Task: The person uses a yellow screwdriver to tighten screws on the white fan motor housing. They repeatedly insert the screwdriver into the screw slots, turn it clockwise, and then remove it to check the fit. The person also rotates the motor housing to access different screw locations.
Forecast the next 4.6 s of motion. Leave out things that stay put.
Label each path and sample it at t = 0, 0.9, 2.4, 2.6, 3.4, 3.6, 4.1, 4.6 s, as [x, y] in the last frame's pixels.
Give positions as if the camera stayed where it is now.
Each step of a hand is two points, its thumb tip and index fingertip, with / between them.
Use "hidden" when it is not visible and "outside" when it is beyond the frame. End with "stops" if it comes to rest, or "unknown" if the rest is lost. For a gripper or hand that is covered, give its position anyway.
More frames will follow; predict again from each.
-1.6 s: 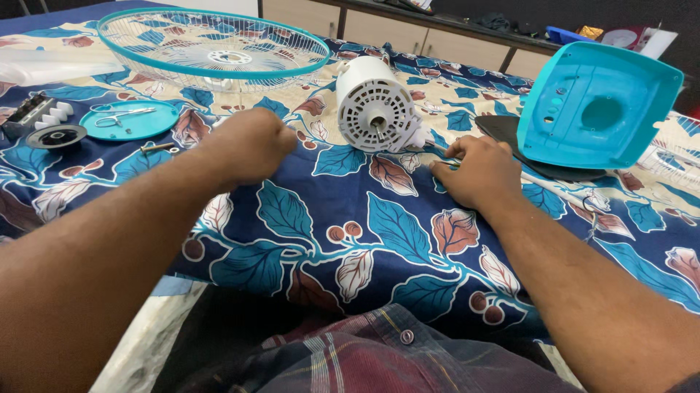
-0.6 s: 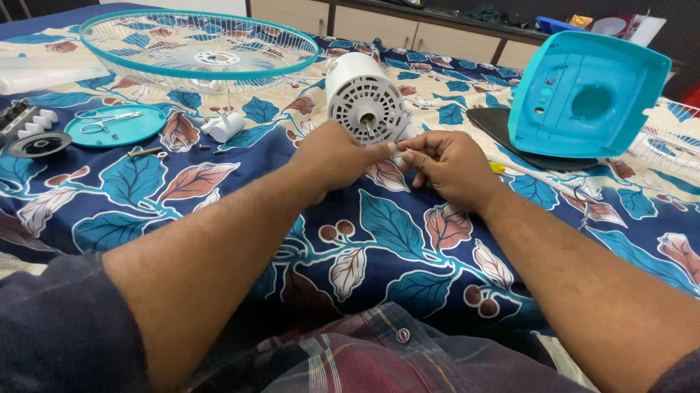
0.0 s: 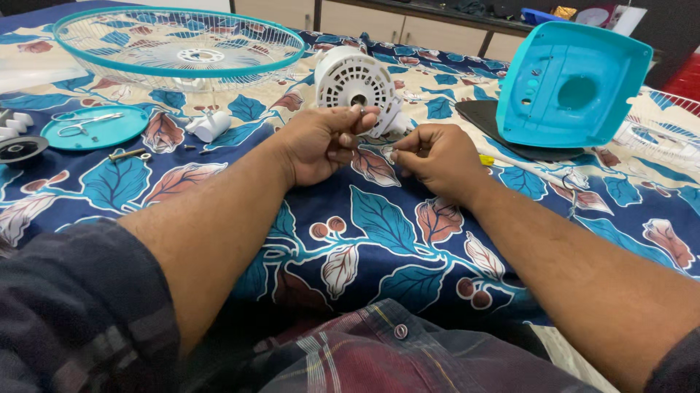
left hand: [359, 106]/[372, 113] [343, 104]/[336, 112] [366, 100]/[351, 63] [361, 107]/[368, 83] [359, 103]/[353, 95] [360, 107]/[357, 98] [360, 106]/[361, 101] [366, 97]/[362, 91]
right hand: [395, 157]/[396, 155] [391, 119]/[388, 114] [369, 126]/[402, 75] [371, 128]/[398, 77] [370, 132]/[397, 75] [374, 134]/[400, 74] [372, 139]/[402, 76] [378, 104]/[373, 87]

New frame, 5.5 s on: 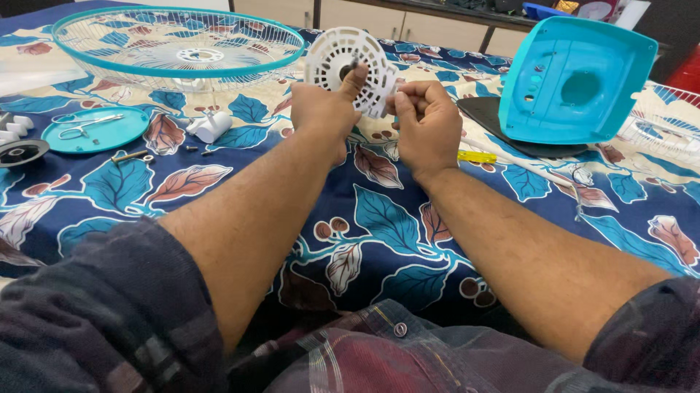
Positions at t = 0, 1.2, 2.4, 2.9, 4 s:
white fan motor housing: [348, 72] [359, 75] [357, 80] [353, 80] [325, 61]
left hand: [367, 67]/[316, 89] [372, 96]/[311, 49] [368, 81]/[355, 75] [370, 84]/[358, 76] [326, 44]/[314, 60]
right hand: [399, 95]/[401, 91] [390, 100]/[390, 106] [399, 75]/[399, 82] [419, 72]/[412, 78] [414, 50]/[406, 55]

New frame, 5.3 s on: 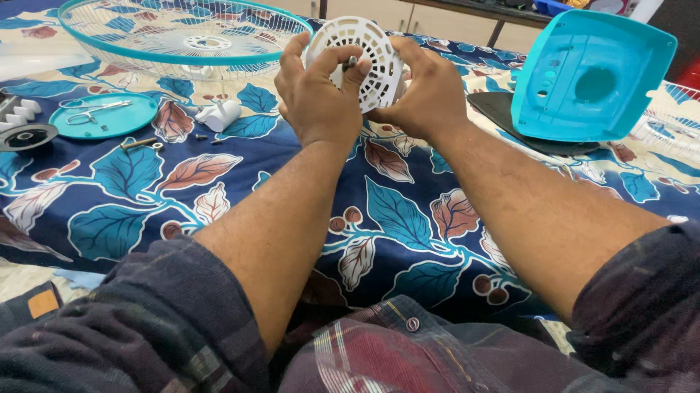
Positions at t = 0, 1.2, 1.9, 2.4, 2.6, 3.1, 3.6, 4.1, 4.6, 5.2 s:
white fan motor housing: [354, 66] [360, 74] [356, 62] [356, 56] [357, 59] [368, 59] [370, 61] [374, 59] [372, 55] [372, 53]
left hand: [369, 65]/[355, 52] [369, 76]/[351, 84] [358, 54]/[347, 65] [355, 41]/[344, 56] [364, 55]/[354, 61] [364, 74]/[374, 46] [376, 61]/[370, 47] [384, 45]/[374, 42] [380, 33]/[367, 31] [379, 25]/[363, 28]
right hand: [364, 109]/[388, 47] [370, 132]/[392, 50] [366, 118]/[389, 41] [360, 113]/[400, 39] [365, 113]/[397, 51] [376, 107]/[401, 48] [375, 110]/[402, 48] [375, 107]/[407, 43] [410, 61]/[409, 68] [412, 58]/[405, 84]

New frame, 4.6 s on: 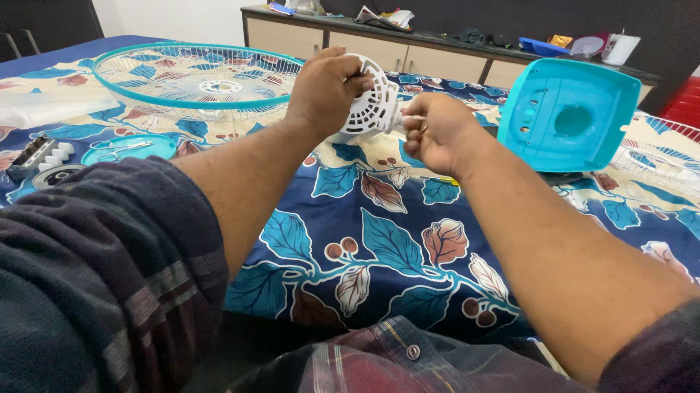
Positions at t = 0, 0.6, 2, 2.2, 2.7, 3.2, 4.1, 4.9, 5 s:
right hand: [400, 102]/[400, 107] [403, 99]/[397, 122] [382, 92]/[382, 83] [372, 100]/[375, 93] [371, 103]/[378, 95] [372, 103]/[377, 97] [368, 108]/[378, 94] [476, 187]/[464, 173] [475, 196]/[469, 182]

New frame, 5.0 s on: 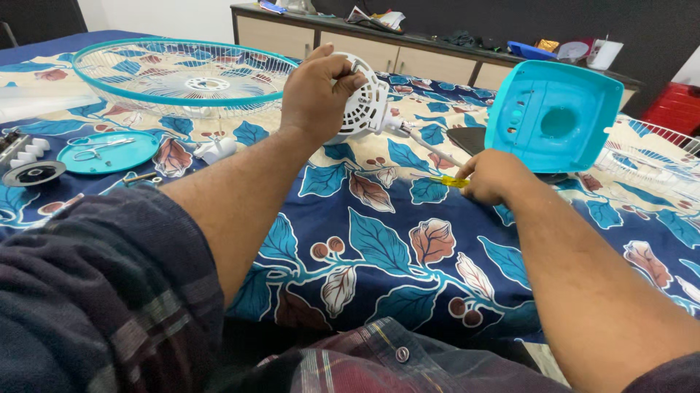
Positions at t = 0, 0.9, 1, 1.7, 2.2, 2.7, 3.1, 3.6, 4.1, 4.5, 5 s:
white fan motor housing: [359, 98] [355, 99] [356, 99] [356, 100] [355, 104] [346, 119] [340, 118] stops
yellow screwdriver: [451, 181] [406, 93] [405, 91] [400, 82] [400, 105] [377, 161] [377, 181] [378, 179] [375, 167] [382, 180] [379, 173]
left hand: [365, 75]/[354, 77] [361, 81]/[348, 81] [360, 81]/[349, 81] [360, 85]/[351, 80] [363, 105]/[356, 97] [360, 149]/[360, 140] [353, 156]/[361, 144] [360, 162]/[357, 176] [398, 193]/[361, 175] [363, 145]/[366, 159] [362, 153]/[363, 163]
right hand: [467, 197]/[461, 182] [402, 93]/[403, 88] [398, 90]/[401, 83] [383, 75]/[400, 43] [386, 94]/[413, 97] [376, 166]/[379, 186] [384, 170]/[368, 185] [384, 167]/[366, 177] [379, 170]/[371, 176] [382, 167]/[374, 176] [377, 158]/[368, 170]

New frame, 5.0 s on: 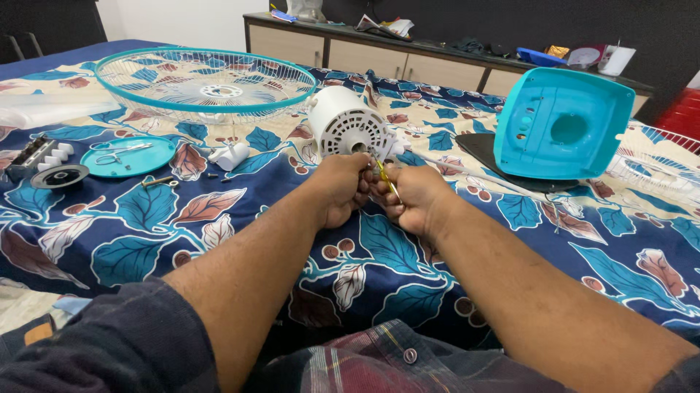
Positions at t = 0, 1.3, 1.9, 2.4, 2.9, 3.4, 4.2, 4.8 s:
yellow screwdriver: [386, 178] [389, 180] [386, 174] [380, 165] [389, 171] [382, 176] [383, 159] [381, 161]

